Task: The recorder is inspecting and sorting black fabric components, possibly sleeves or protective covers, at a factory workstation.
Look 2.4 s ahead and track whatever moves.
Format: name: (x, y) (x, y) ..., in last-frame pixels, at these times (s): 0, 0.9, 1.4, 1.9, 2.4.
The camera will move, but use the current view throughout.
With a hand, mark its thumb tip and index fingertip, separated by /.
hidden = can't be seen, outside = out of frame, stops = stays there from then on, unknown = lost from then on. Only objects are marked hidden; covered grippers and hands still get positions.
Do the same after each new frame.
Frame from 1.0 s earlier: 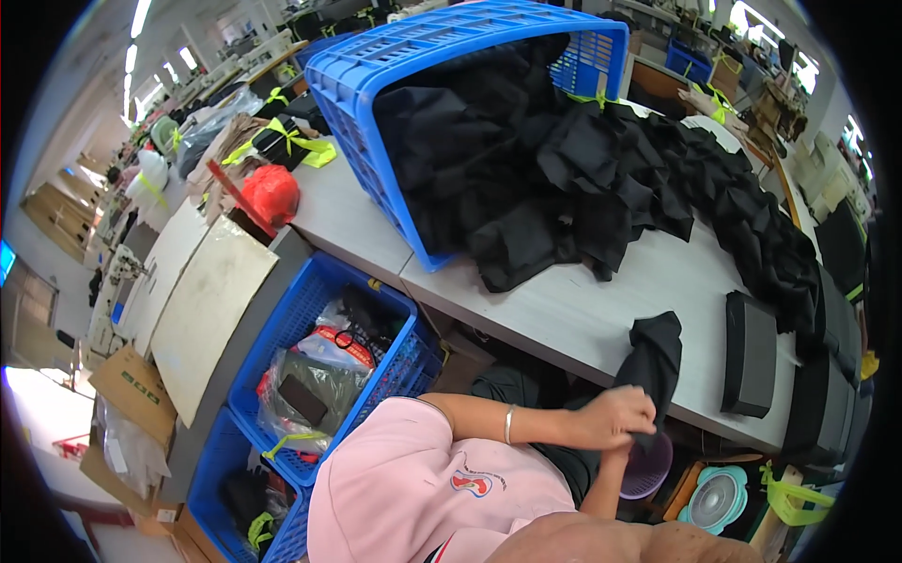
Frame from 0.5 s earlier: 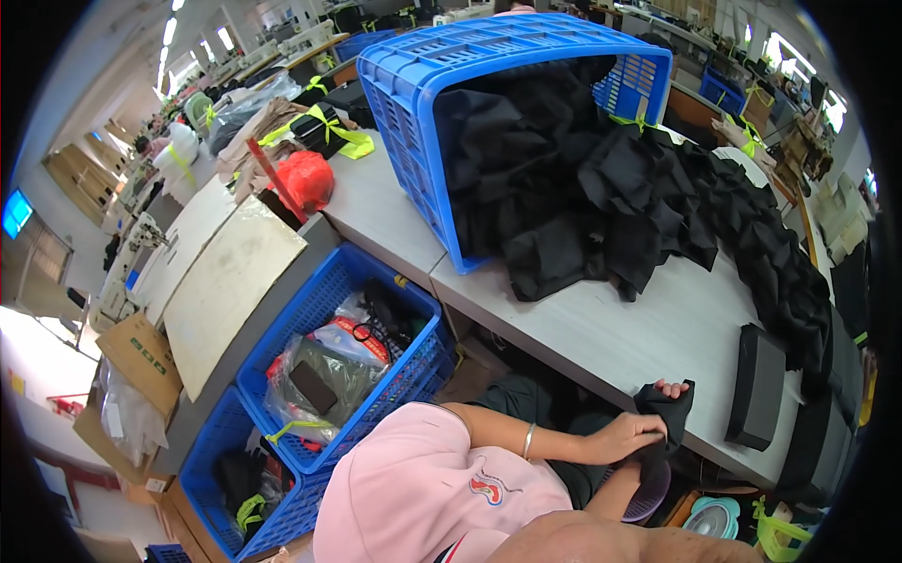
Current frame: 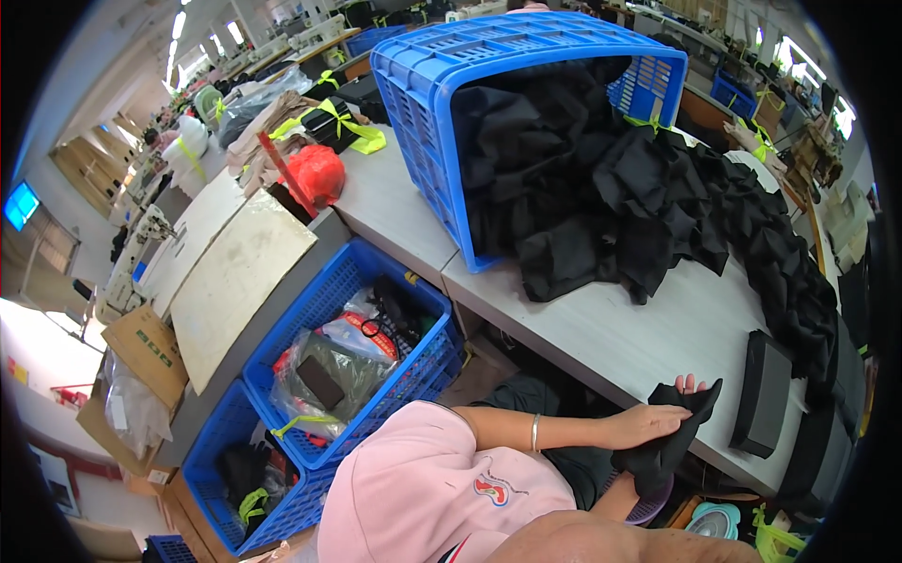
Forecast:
black fabric sleeve: (668, 436) (683, 453) (677, 418) (655, 381) (636, 433)
left hand: (674, 427)/(686, 409) (653, 468)/(655, 462) (671, 385)/(674, 392) (680, 336)/(679, 339) (664, 393)/(663, 393)
right hand: (692, 408)/(704, 381) (676, 421)/(685, 406) (665, 402)/(674, 392) (653, 447)/(661, 436) (655, 446)/(657, 424)

